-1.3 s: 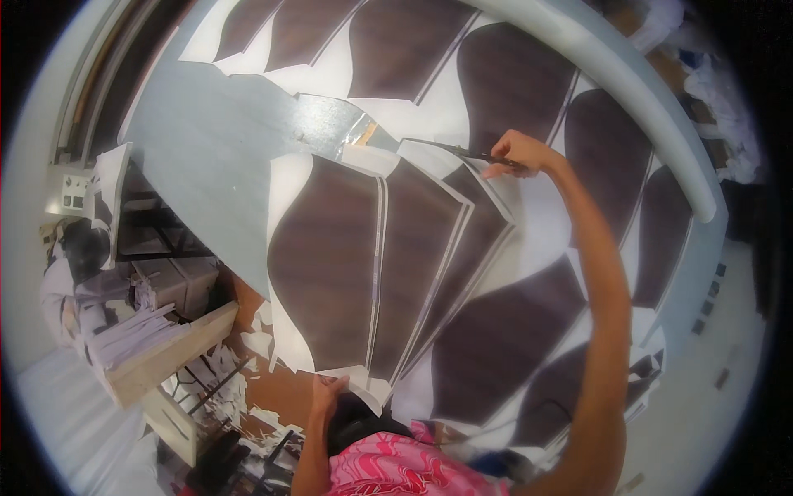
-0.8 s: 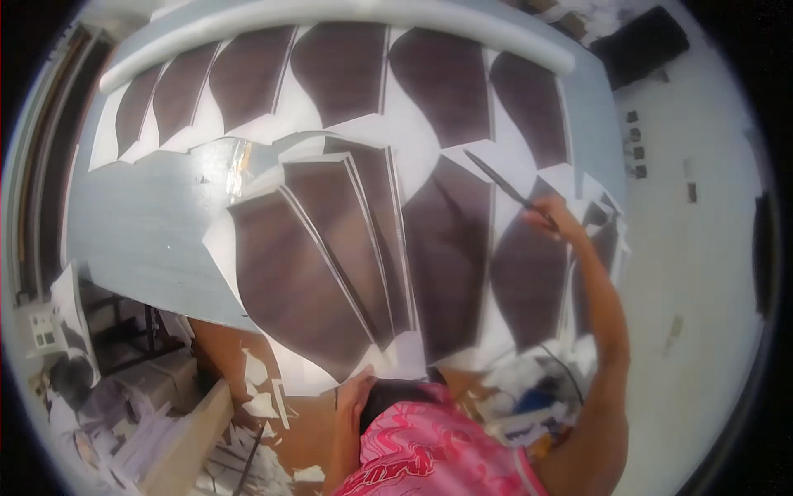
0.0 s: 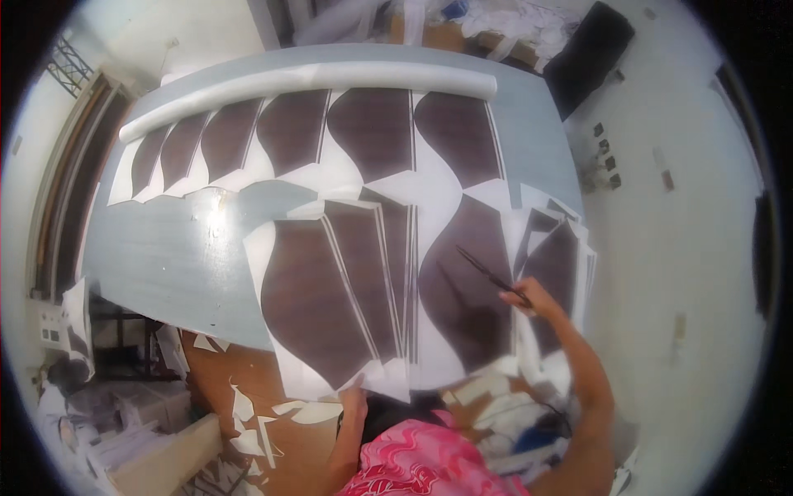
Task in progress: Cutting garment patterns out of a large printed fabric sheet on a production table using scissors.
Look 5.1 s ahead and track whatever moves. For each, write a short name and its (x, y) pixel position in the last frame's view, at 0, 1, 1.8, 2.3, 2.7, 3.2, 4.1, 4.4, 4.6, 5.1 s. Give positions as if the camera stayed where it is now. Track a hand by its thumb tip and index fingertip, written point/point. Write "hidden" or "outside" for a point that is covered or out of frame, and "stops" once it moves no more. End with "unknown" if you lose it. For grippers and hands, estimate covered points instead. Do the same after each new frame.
large black scissors: (496, 279) (440, 186) (410, 173) (388, 168) (362, 161) (420, 157) (550, 199) (534, 189) (529, 186) (510, 180)
fanned stack of brown printed pattern pieces: (332, 298) (338, 288) (339, 291) (341, 293) (342, 291) (348, 287) (432, 294) (422, 300) (431, 296) (431, 297)
left hand: (362, 375)/(356, 375) (361, 371)/(349, 370) (360, 372)/(347, 369) (361, 372)/(349, 373) (359, 370)/(348, 371) (381, 370)/(379, 367) (464, 381)/(458, 374) (458, 385)/(453, 382) (471, 373)/(464, 375) (473, 378)/(467, 382)
right hand: (501, 293)/(514, 302) (451, 195)/(463, 197) (418, 179)/(434, 179) (394, 172)/(412, 172) (370, 162)/(382, 166) (418, 165)/(433, 167) (555, 204)/(564, 213) (541, 197)/(548, 200) (541, 194)/(549, 194) (520, 183)/(528, 187)

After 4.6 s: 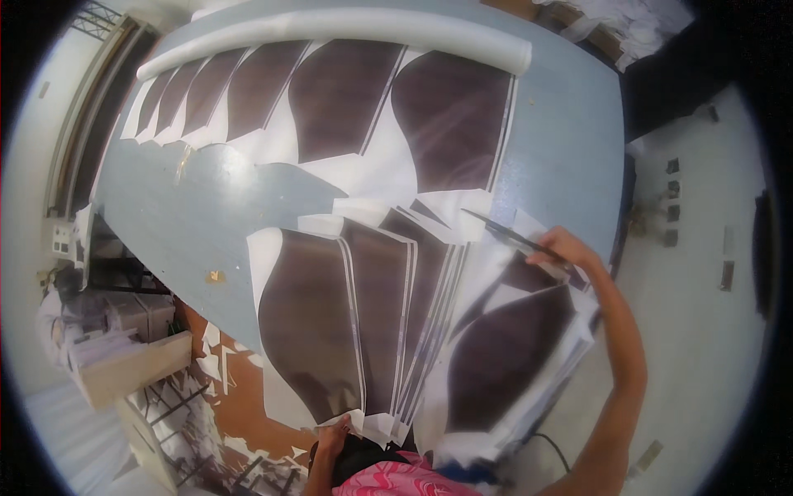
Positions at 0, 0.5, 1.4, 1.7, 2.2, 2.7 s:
large black scissors: (518, 238) (491, 217) (452, 199) (447, 196) (409, 187) (591, 269)
left hand: (350, 422)/(345, 418) (350, 427)/(344, 426) (346, 415)/(347, 421) (345, 418)/(342, 418) (344, 415)/(345, 420) (338, 442)/(342, 431)
right hand: (530, 260)/(547, 263) (505, 228)/(517, 238) (466, 217)/(490, 214) (461, 212)/(481, 208) (424, 204)/(446, 186) (578, 302)/(587, 314)

